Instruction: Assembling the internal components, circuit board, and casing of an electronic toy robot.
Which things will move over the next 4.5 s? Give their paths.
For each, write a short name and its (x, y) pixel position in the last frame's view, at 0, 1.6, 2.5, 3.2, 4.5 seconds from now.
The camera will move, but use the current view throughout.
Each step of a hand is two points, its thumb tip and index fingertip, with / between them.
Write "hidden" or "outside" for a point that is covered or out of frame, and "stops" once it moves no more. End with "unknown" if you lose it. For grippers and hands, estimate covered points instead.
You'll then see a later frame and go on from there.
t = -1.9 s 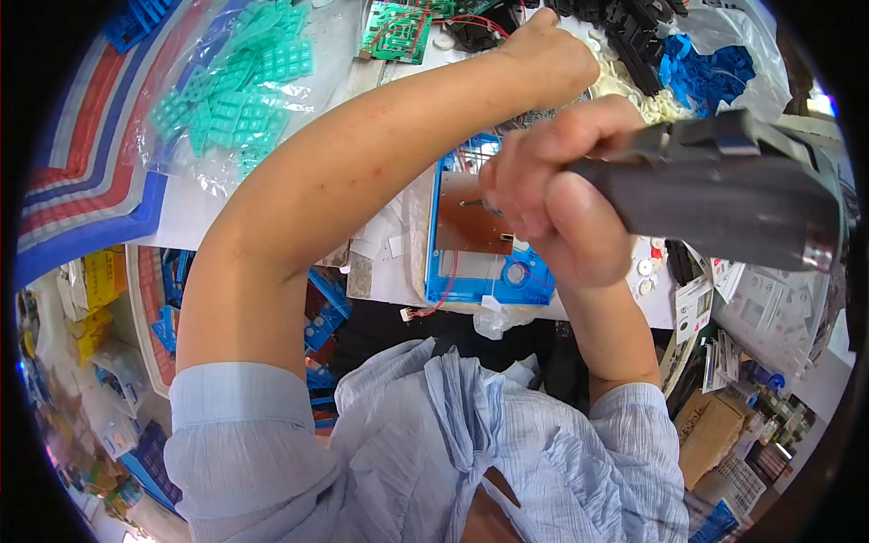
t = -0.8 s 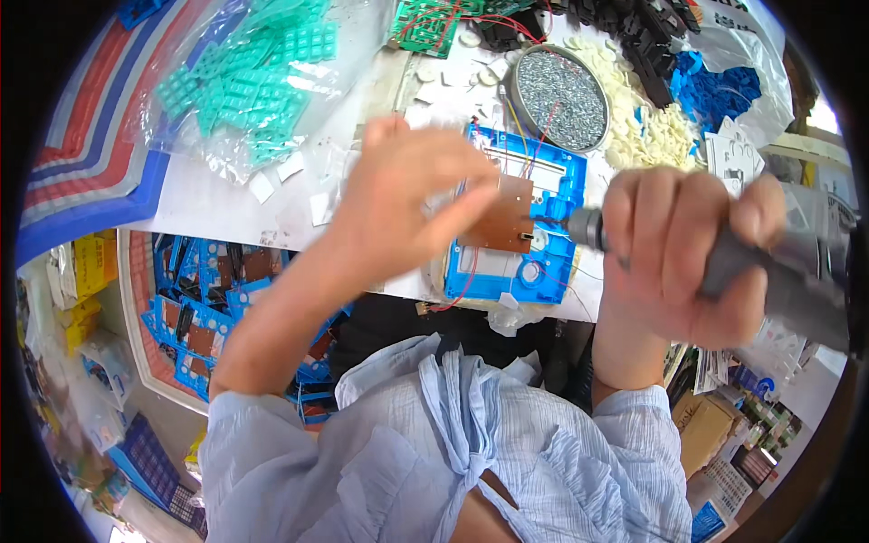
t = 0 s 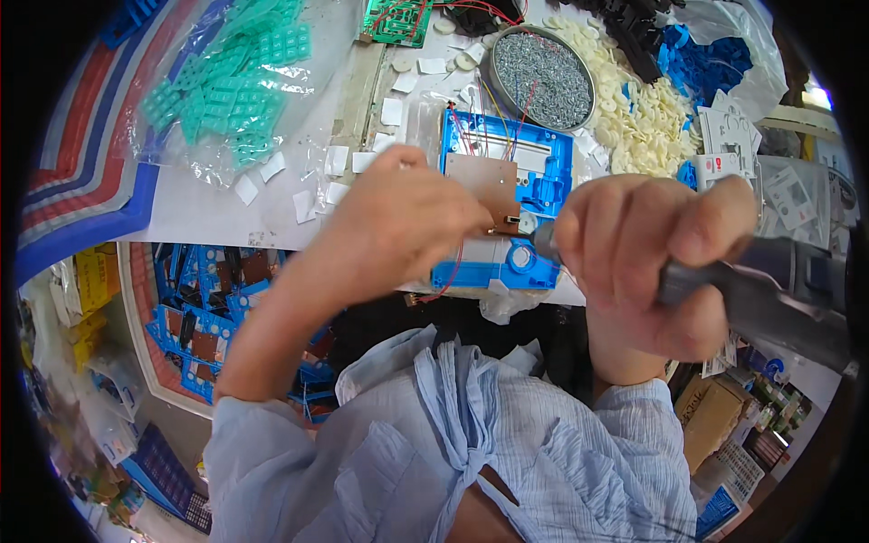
grey electric screwdriver: (720, 285) (772, 156) stops
left hand: (456, 223)/(469, 217) (454, 274)/(467, 267) (453, 256)/(455, 245) (459, 247)/(459, 238) (456, 240)/(458, 234)
right hand: (703, 337)/(688, 235) (544, 236)/(534, 207) (492, 240)/(490, 228) (487, 238)/(487, 230) (494, 231)/(494, 224)

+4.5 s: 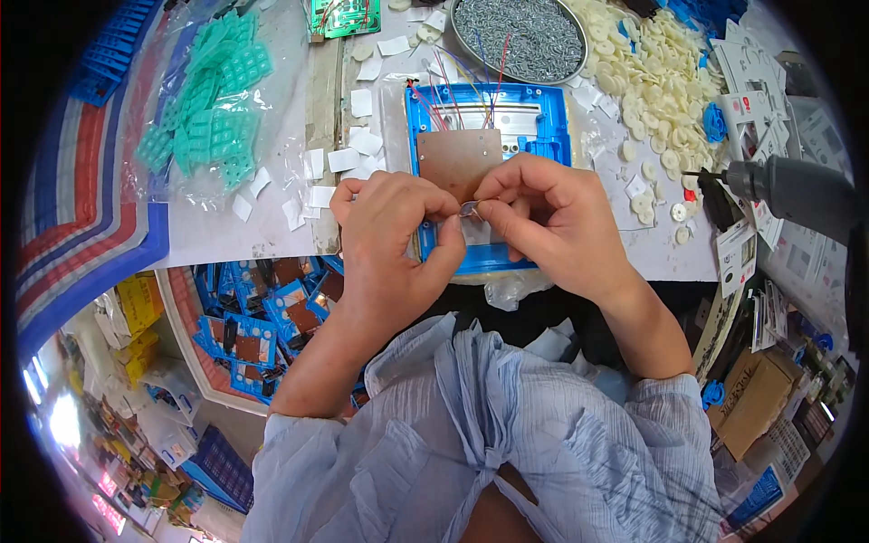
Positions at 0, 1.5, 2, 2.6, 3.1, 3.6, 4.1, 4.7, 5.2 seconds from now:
small switch with red wires: hidden (414, 291) (414, 291) (414, 291) (414, 291) (373, 169) (413, 159) (555, 240) (544, 262)
left hand: (449, 225)/(446, 218) (469, 207)/(469, 209) (453, 225)/(450, 209) (449, 228)/(442, 221) (387, 257)/(377, 240) (400, 161)/(390, 161) (433, 175)/(424, 169) (485, 257)/(492, 233) (422, 276)/(444, 233)
right hand: (487, 210)/(487, 201) (490, 259)/(481, 241) (506, 255)/(481, 233) (498, 265)/(481, 234) (505, 273)/(474, 234) (494, 266)/(447, 217) (499, 261)/(458, 218) (552, 259)/(554, 237) (541, 275)/(539, 256)

